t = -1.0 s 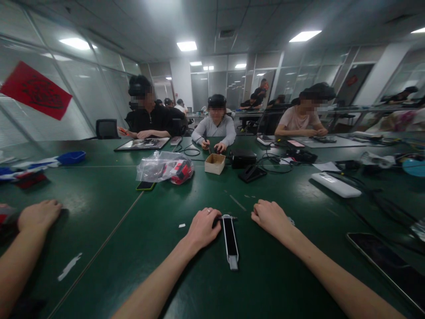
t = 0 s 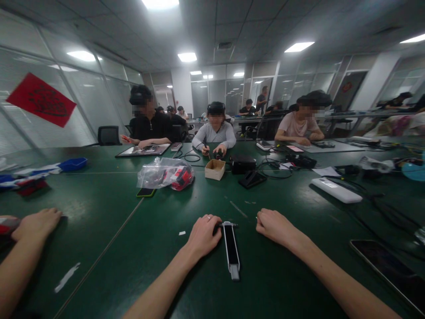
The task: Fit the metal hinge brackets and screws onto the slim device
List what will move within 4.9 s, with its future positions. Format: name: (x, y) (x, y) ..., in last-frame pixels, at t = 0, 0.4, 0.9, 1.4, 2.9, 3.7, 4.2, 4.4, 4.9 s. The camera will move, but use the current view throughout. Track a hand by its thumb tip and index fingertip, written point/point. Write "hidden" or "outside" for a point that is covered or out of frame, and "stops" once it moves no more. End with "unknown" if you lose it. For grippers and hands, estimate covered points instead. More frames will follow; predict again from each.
left hand: (219, 228)/(222, 225) (219, 228)/(222, 225) (219, 229)/(222, 224) (218, 229)/(222, 224) (232, 231)/(229, 232) (232, 232)/(234, 229) (232, 233)/(236, 229) stops
right hand: (260, 224)/(261, 228) (260, 222)/(261, 227) (262, 225)/(263, 229) (261, 222)/(262, 226) (233, 228)/(232, 234) stops

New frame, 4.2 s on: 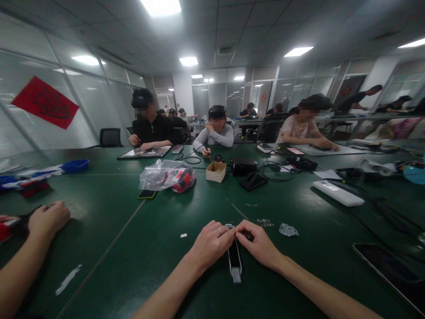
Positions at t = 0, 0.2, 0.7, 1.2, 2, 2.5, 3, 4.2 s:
left hand: (234, 235)/(238, 231) (234, 237)/(238, 232) (235, 236)/(239, 233) (225, 228)/(229, 227) (219, 230)/(222, 229) stops
right hand: (236, 233)/(234, 237) (235, 233)/(235, 238) (236, 233)/(236, 238) (241, 226)/(239, 229) (241, 227)/(239, 229) (242, 228)/(239, 229) (241, 228)/(239, 229) (275, 211)/(273, 212)

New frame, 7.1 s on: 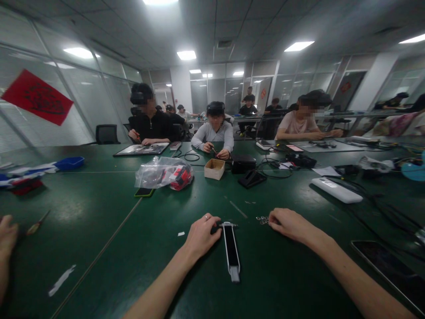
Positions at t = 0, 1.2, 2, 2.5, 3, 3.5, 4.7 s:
right hand: (271, 223)/(271, 225) (240, 224)/(239, 226) (238, 226)/(234, 225) (236, 227)/(233, 225) (241, 227)/(236, 220) (276, 221)/(274, 222) (256, 221)/(256, 224)

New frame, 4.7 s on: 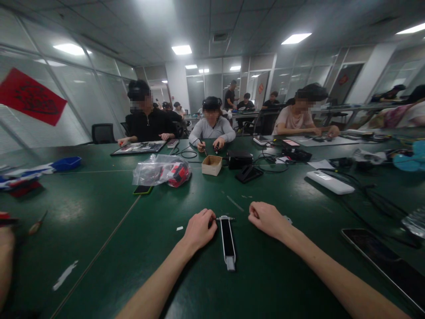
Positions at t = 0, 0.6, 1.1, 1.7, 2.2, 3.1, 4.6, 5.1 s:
right hand: (251, 214)/(252, 217) (237, 217)/(233, 219) (235, 218)/(231, 218) (234, 222)/(229, 217) (233, 222)/(230, 219) (233, 222)/(231, 219) (245, 212)/(240, 207) (264, 211)/(260, 211)

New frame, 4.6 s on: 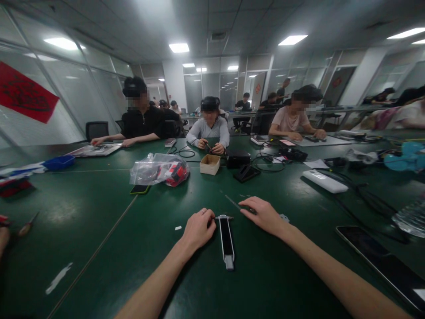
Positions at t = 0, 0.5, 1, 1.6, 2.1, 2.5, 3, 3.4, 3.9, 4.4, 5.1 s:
small metal fastener: hidden hidden hidden (252, 211) (232, 218) (232, 219) (232, 218) (232, 218) (231, 218) hidden hidden
right hand: (243, 211)/(238, 206) (262, 210)/(258, 210) (261, 211)/(259, 212) (253, 214)/(253, 215) (235, 219)/(232, 217) (234, 220)/(233, 218) (234, 220)/(233, 220) (234, 221)/(231, 216) stops

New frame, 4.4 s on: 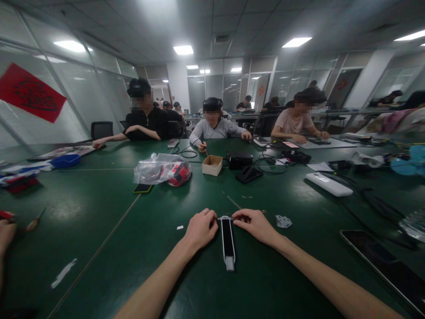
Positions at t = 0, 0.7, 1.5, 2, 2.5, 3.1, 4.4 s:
right hand: (235, 222)/(231, 219) (235, 223)/(231, 217) (235, 221)/(232, 220) (234, 222)/(231, 218) (232, 221)/(230, 219) (243, 218)/(237, 211) (262, 221)/(262, 221)

